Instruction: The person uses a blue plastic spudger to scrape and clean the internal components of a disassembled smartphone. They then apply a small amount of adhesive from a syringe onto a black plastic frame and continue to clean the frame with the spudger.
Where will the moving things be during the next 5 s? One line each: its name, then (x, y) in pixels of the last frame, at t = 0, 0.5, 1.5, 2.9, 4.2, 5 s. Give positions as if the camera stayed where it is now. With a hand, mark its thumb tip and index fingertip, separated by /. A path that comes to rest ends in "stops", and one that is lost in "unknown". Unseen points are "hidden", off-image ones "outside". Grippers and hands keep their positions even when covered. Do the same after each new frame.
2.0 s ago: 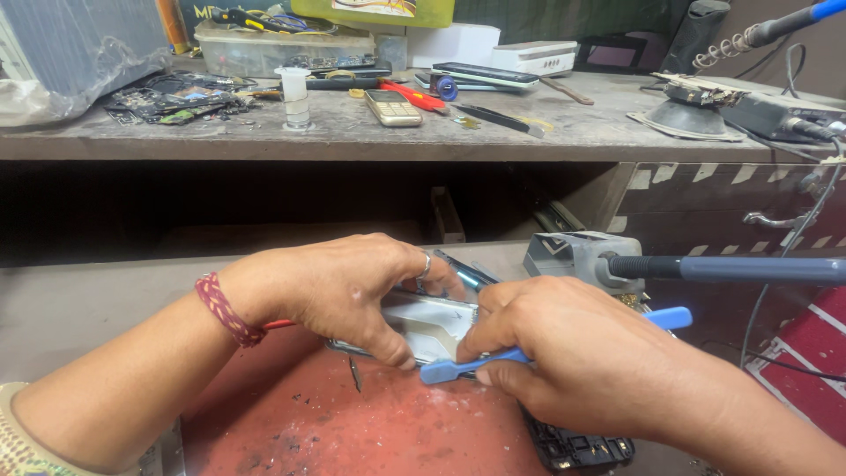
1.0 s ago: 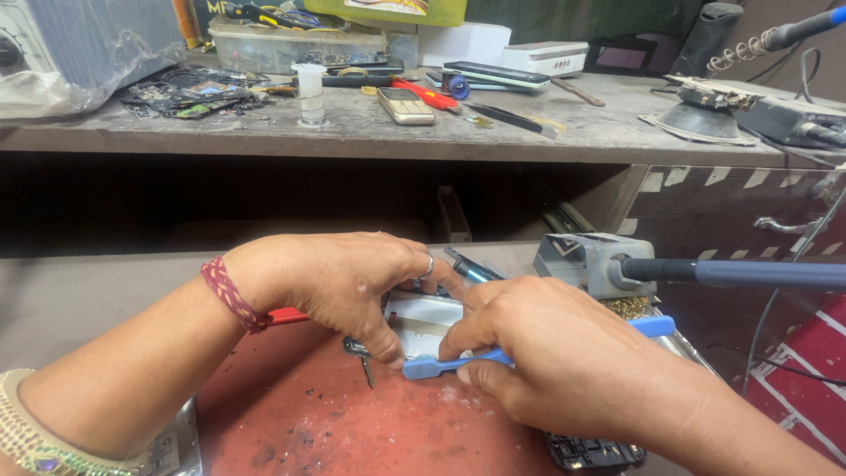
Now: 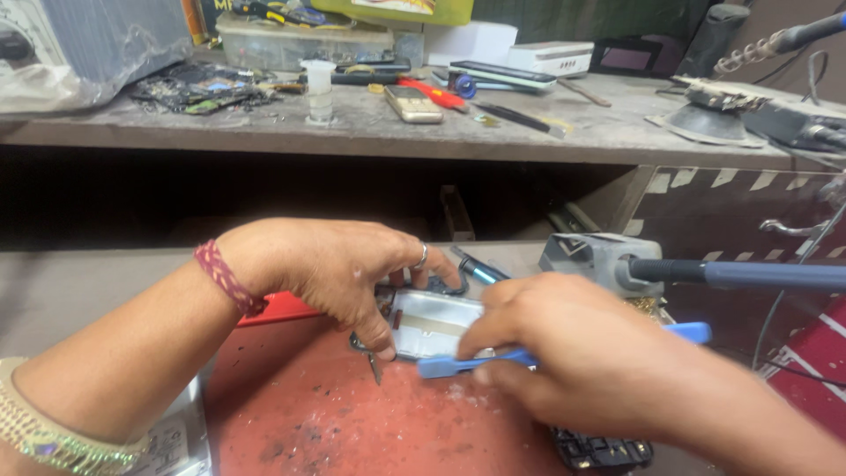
blue plastic brush-like spudger: (555, 353) (565, 352) (545, 343) (600, 305) (524, 346) (502, 338)
disassembled smartphone: (449, 329) (452, 329) (453, 328) (470, 331) (456, 339) (454, 330)
left hand: (374, 366)/(463, 284) (373, 367)/(461, 286) (360, 355)/(453, 281) (373, 364)/(450, 256) (373, 383)/(465, 284) (357, 326)/(450, 283)
right hand: (490, 383)/(465, 366) (507, 381)/(475, 360) (479, 363)/(459, 348) (534, 321)/(520, 305) (478, 389)/(449, 368) (457, 386)/(429, 368)

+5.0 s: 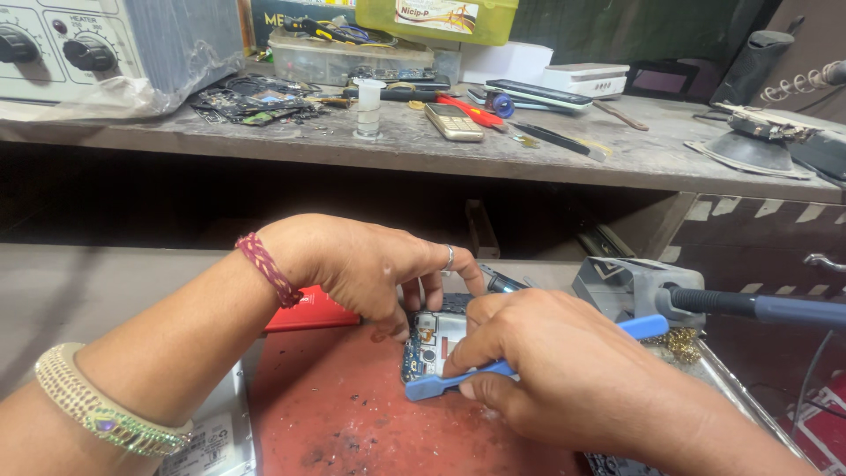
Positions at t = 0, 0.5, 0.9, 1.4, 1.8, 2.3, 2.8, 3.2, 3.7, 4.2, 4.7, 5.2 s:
blue plastic brush-like spudger: (531, 360) (496, 338) (494, 320) (494, 289) (503, 293) (514, 289) (525, 298) (522, 308) (520, 309) (520, 315) (510, 313) (533, 305)
left hand: (387, 338)/(478, 300) (404, 304)/(472, 280) (390, 288)/(444, 267) (373, 310)/(447, 252) (391, 336)/(454, 255) (396, 347)/(466, 261) (398, 346)/(470, 264) (397, 348)/(468, 269) (396, 349)/(468, 275) (393, 330)/(460, 274) (404, 331)/(460, 286) (410, 332)/(440, 311)
right hand: (484, 405)/(457, 385) (436, 373)/(422, 355) (443, 359)/(423, 341) (445, 326)/(425, 312) (446, 319)/(425, 310) (465, 308)/(443, 294) (470, 314)/(451, 303) (473, 334)/(453, 320) (463, 335)/(433, 316) (475, 344)/(453, 331) (463, 351)/(438, 334) (487, 330)/(458, 313)

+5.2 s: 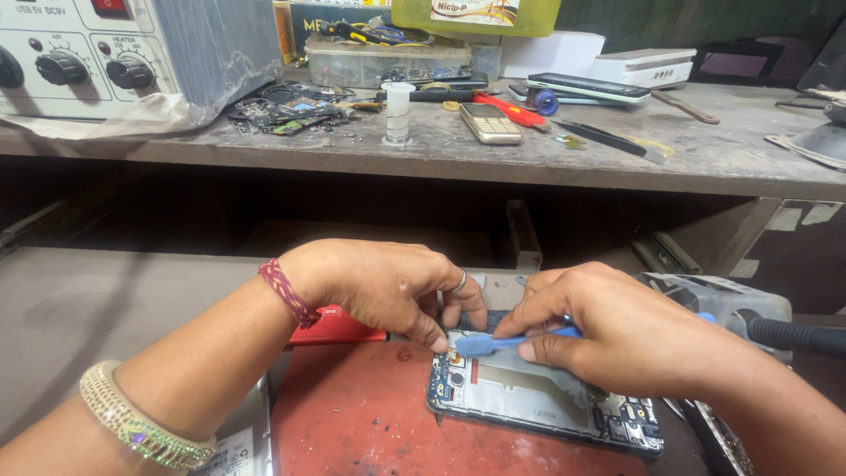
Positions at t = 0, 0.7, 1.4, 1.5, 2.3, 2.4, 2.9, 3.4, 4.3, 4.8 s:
blue plastic brush-like spudger: (578, 332) (590, 290) (590, 283) (583, 289) (567, 300) (568, 304) (565, 302) (587, 309) (580, 294) (580, 296)
syringe with blue label: (411, 274) (411, 274) (411, 274) (411, 274) (404, 232) (412, 204) (443, 167) (447, 142) (462, 113) (459, 121)
left hand: (441, 356)/(473, 333) (459, 275)/(457, 258) (416, 250)/(430, 257) (413, 251)/(430, 257) (396, 246)/(419, 227) (412, 216)/(441, 192) (446, 173)/(468, 99) (457, 168)/outside (469, 142)/outside (463, 146)/outside
right hand: (525, 358)/(493, 337) (519, 300)/(502, 272) (542, 297)/(521, 275) (539, 305)/(525, 286) (520, 293)/(503, 284) (523, 297)/(510, 296) (509, 293)/(502, 286) (529, 289)/(525, 290) (526, 291)/(517, 276) (530, 293)/(516, 283)

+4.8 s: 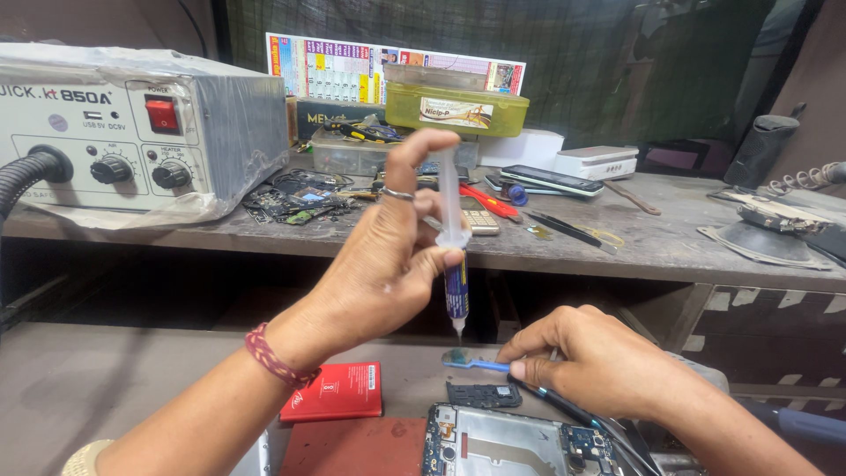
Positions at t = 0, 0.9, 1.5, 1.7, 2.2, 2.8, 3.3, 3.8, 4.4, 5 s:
blue plastic brush-like spudger: (555, 376) (556, 376) (555, 377) (554, 375) (557, 375) (572, 375) (573, 379) (568, 389) (585, 404) (618, 411)
syringe with blue label: (452, 242) (458, 244) (456, 247) (456, 252) (458, 248) (418, 298) (396, 341) (398, 352) (403, 353) hidden
left hand: (454, 252)/(452, 135) (457, 257)/(449, 135) (458, 261)/(462, 138) (451, 269)/(464, 148) (459, 267)/(462, 144) (405, 299)/(493, 236) (379, 344)/(421, 331) (385, 364)/(411, 346) (424, 372)/(453, 342) (458, 388)/(465, 384)
right hand: (512, 373)/(499, 363) (515, 372)/(502, 362) (515, 373)/(504, 365) (510, 375)/(500, 363) (510, 374)/(502, 362) (536, 374)/(526, 364) (528, 379)/(520, 365) (525, 386)/(520, 374) (536, 398)/(533, 385) (579, 408)/(572, 397)

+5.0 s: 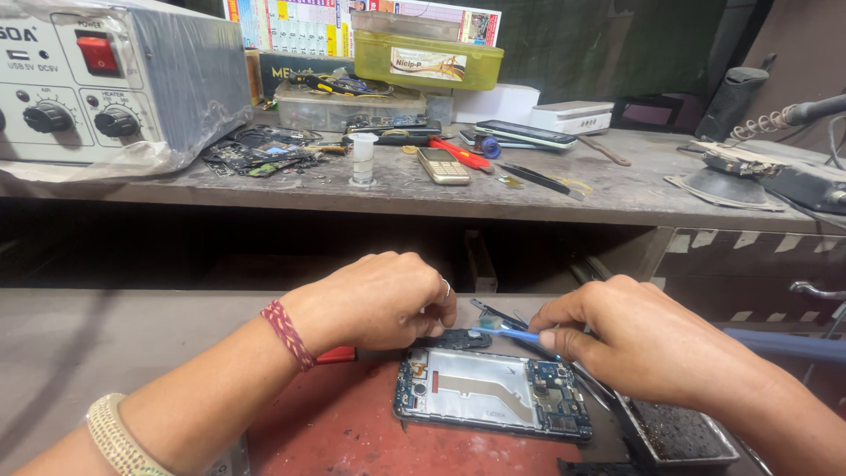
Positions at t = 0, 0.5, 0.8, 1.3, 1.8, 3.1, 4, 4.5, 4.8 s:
blue plastic brush-like spudger: (582, 346) (583, 344) (581, 342) (576, 327) (521, 311) (503, 331) (511, 333) (505, 333) (489, 335)
small black plastic frame: (455, 340) (452, 341) (452, 338) (434, 318) (391, 343) (399, 359) (396, 357) (400, 357) (403, 359)
left hand: (429, 333)/(437, 329) (439, 345)/(440, 327) (450, 349)/(445, 327) (443, 314)/(452, 301) (387, 334)/(403, 331) (391, 343)/(409, 345) (390, 343)/(406, 345) (392, 343)/(408, 344) (394, 343)/(412, 347)
right hand: (544, 345)/(540, 336) (544, 342)/(541, 334) (546, 343)/(539, 335) (531, 335)/(520, 307) (469, 323)/(462, 311) (459, 344)/(456, 348) (472, 353)/(469, 352) (464, 354)/(460, 351) (451, 356)/(438, 351)

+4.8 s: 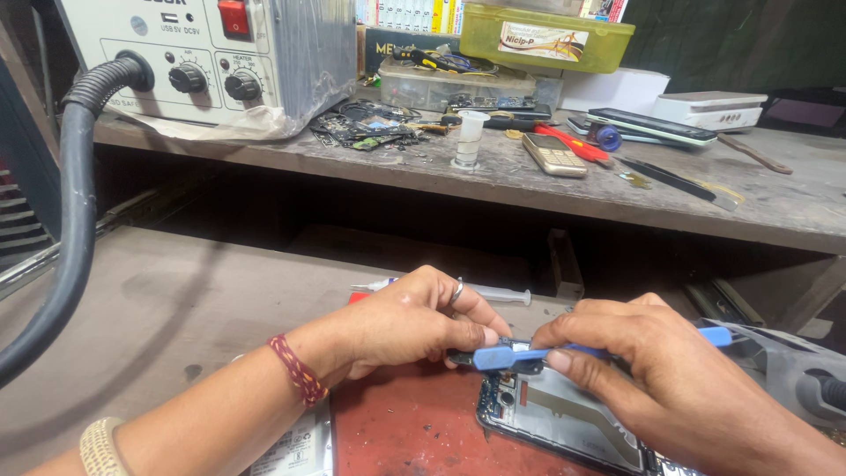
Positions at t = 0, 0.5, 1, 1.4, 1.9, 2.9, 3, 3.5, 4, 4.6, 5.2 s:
blue plastic brush-like spudger: (600, 349) (603, 346) (642, 335) (636, 341) (639, 333) (622, 345) (612, 345) (615, 347) (608, 346) (635, 340) (616, 338)
small black plastic frame: (497, 357) (500, 357) (487, 354) (485, 347) (486, 346) (503, 338) (502, 340) (504, 340) (502, 344) (507, 340) (511, 347)
left hand: (490, 338)/(508, 346) (493, 341)/(508, 345) (481, 338)/(499, 340) (479, 332)/(495, 334) (479, 332)/(498, 337) (489, 323)/(503, 315) (492, 326)/(506, 317) (495, 327)/(507, 316) (494, 329)/(508, 316) (496, 329)/(505, 299) (493, 316)/(514, 293)
right hand: (553, 364)/(536, 356) (556, 365)/(536, 356) (589, 345)/(581, 341) (581, 352)/(571, 347) (586, 345)/(578, 340) (567, 358)/(555, 346) (555, 358)/(540, 344) (561, 362)/(547, 354) (553, 366)/(539, 351) (585, 355)/(573, 347) (562, 357)/(550, 346)

